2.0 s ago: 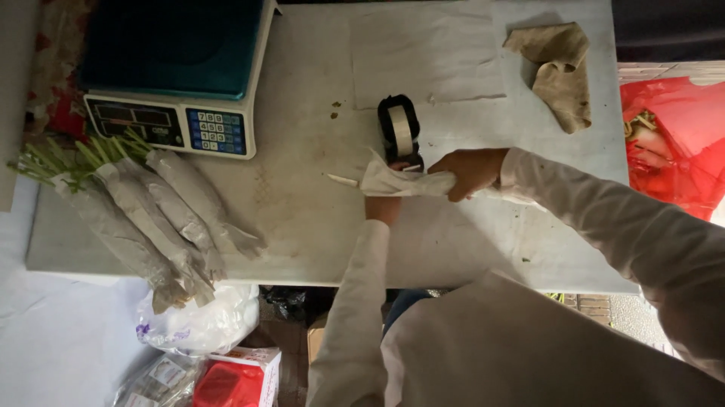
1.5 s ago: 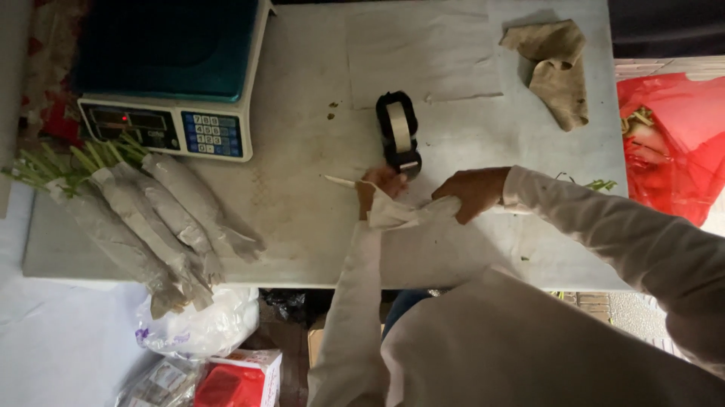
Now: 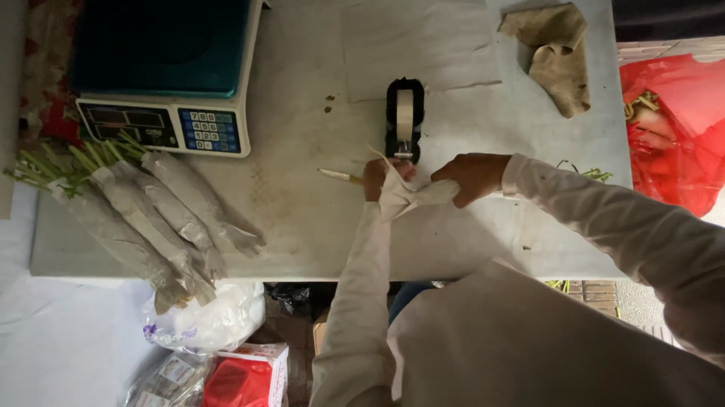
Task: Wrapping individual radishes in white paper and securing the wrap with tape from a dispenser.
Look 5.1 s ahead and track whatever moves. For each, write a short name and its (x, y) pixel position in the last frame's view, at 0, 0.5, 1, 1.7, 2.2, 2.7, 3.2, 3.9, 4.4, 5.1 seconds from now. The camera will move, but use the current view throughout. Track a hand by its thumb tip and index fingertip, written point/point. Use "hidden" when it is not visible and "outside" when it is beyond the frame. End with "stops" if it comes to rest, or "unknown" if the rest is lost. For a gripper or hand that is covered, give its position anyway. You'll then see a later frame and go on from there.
paper-wrapped radish: (451, 190) (453, 201) (463, 189) (485, 205) (496, 206) (476, 201) (469, 201) (436, 176) (245, 206) (166, 214)
left hand: (413, 165)/(414, 168) (418, 182)/(418, 192) (422, 198)/(435, 208) (400, 231)/(437, 219) (428, 199)/(427, 195) (418, 206)/(427, 221) (407, 204)/(418, 215) (398, 220)/(375, 207) (284, 187)/(246, 188) (202, 182)/(150, 178)
right hand: (458, 203)/(433, 191) (456, 212)/(432, 197) (458, 205)/(429, 187) (465, 217)/(441, 204) (465, 217)/(452, 207) (446, 210)/(425, 179) (443, 208)/(433, 190) (412, 230)/(412, 232) (324, 296)/(298, 296) (438, 252)/(426, 237)

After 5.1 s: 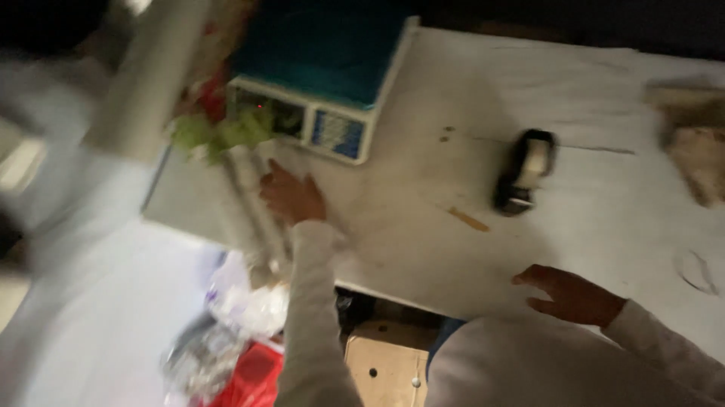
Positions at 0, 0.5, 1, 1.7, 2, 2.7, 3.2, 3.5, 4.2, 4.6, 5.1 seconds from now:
white paper sheet: (555, 96) (555, 96) (549, 90) (562, 88) (555, 88) outside (674, 206) (678, 270) (690, 244) stops
left hand: (308, 175)/(267, 162) (563, 201)/(543, 213) (571, 139)/(574, 147) (581, 141)/(583, 147) (574, 136)/(577, 146) outside (703, 265)/(700, 261) (696, 338)/(685, 310) (634, 306)/(628, 300) (639, 306)/(633, 302) (632, 305)/(627, 301)
right hand: (525, 302)/(511, 283) (595, 313)/(585, 309) (671, 382)/(657, 366) (672, 365)/(660, 356) (669, 358)/(657, 354) (673, 351)/(660, 350) (677, 337)/(660, 332) (721, 308)/(707, 310) outside outside (715, 273)/(715, 252)

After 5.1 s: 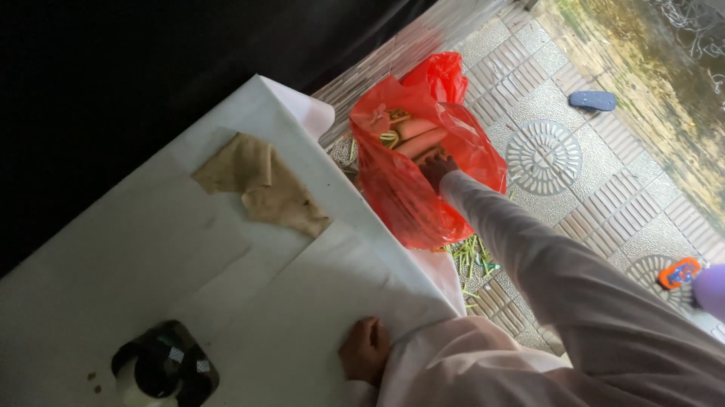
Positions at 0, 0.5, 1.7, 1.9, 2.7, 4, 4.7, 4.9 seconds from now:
white radish with green stalks: hidden hidden (445, 175) (461, 152) (525, 177) (488, 288) (419, 305) (386, 287)
red plastic bag of radishes: (425, 164) (425, 163) (434, 173) stops
left hand: (379, 324)/(377, 319) (378, 320)/(376, 316) (412, 184)/(412, 187) (396, 198)/(394, 202) (501, 264)/(476, 260) (405, 287)/(413, 288) (402, 358)/(400, 372) (347, 384)/(331, 368)
right hand: (429, 186)/(418, 168) (444, 163)/(437, 137) (447, 190)/(442, 173) (448, 161)/(444, 154) (546, 167)/(511, 117) (462, 332)/(459, 261) (435, 268)/(380, 260) (373, 268)/(356, 261)

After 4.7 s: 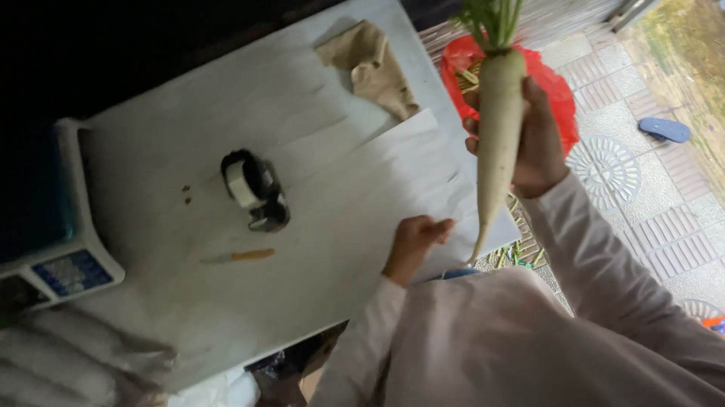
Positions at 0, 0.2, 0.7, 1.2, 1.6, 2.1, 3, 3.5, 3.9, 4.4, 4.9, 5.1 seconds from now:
white radish with green stalks: (498, 130) (459, 145) (408, 191) (373, 224) (369, 220) (374, 208) (372, 205) (366, 205) (374, 200) (380, 211) (374, 208) (375, 200)
white paper sheet: (397, 192) (397, 192) (397, 192) (397, 192) (382, 187) (386, 173) (385, 171) (379, 174) (378, 173) (390, 186) (384, 196) (383, 195)
left hand: (452, 221)/(444, 240) (392, 247)/(379, 233) (363, 259)/(362, 257) (363, 259)/(361, 256) (352, 244)/(351, 247) (361, 219)/(359, 202) (357, 217)/(354, 215) (341, 207)/(345, 200) (364, 210)/(357, 198) (362, 224)/(361, 215) (363, 222)/(361, 204) (366, 216)/(359, 207)
right hand: (529, 79)/(474, 89) (457, 117)/(438, 120) (407, 212)/(393, 173) (377, 235)/(358, 215) (378, 233)/(364, 211) (390, 214)/(387, 211) (386, 205)/(378, 200) (381, 218)/(367, 198) (385, 214)/(373, 182) (389, 228)/(384, 199) (388, 220)/(379, 193) (381, 208)/(369, 186)

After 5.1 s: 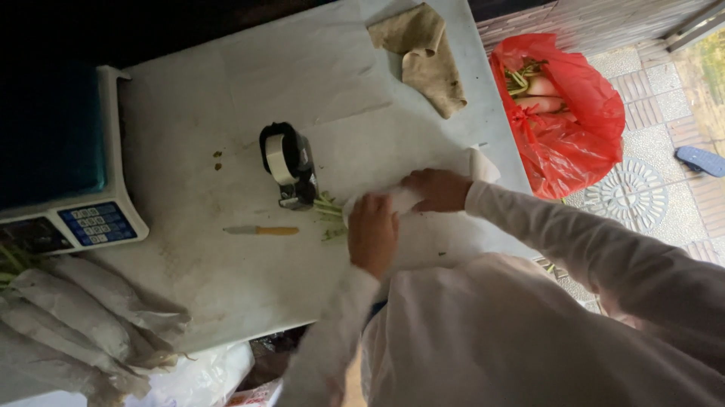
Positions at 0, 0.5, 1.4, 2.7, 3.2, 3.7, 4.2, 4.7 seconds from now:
white radish with green stalks: (406, 199) (391, 193) (430, 176) (490, 212) (492, 147) (496, 159) (442, 156) (424, 158)
white paper sheet: (413, 194) (403, 192) (426, 198) (475, 225) (477, 155) (478, 164) (445, 155) (430, 158)
left hand: (396, 215)/(390, 204) (388, 170)/(373, 175) (435, 166)/(426, 112) (492, 266)/(489, 254) (400, 222)/(399, 210) (371, 199)/(352, 164) (461, 212)/(439, 184) (432, 212)/(396, 181)
right hand: (410, 208)/(400, 183) (405, 223)/(398, 187) (411, 157)/(410, 133) (511, 186)/(481, 180) (535, 66)/(537, 80) (527, 66)/(511, 89) (466, 151)/(428, 105) (380, 199)/(383, 176)

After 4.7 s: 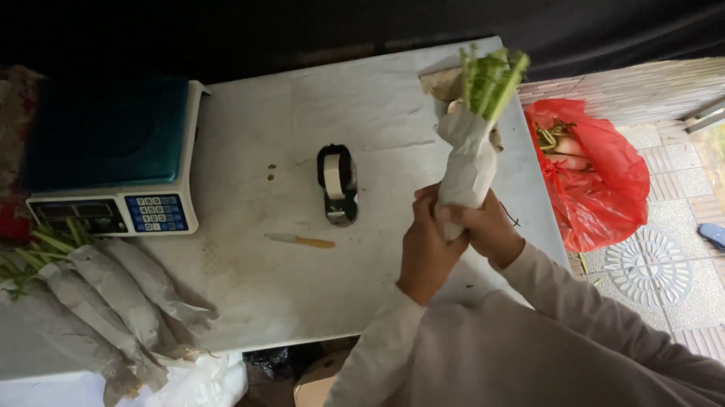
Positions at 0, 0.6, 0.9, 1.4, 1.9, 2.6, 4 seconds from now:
white radish with green stalks: (467, 181) (454, 187) (433, 235) (412, 236) (388, 197) (392, 213) (432, 210)
white paper sheet: (467, 187) (454, 199) (438, 241) (420, 241) (400, 212) (405, 224) (437, 209)
left hand: (468, 231)/(436, 200) (432, 234)/(379, 174) (453, 239)/(439, 193) (416, 229)/(402, 222) (352, 222)/(340, 206) (358, 200)/(351, 198) (366, 218)/(375, 212)
right hand: (426, 210)/(429, 192) (447, 226)/(437, 199) (431, 262)/(423, 228) (417, 275)/(411, 257) (376, 214)/(367, 205) (387, 231)/(377, 233) (442, 222)/(419, 198)

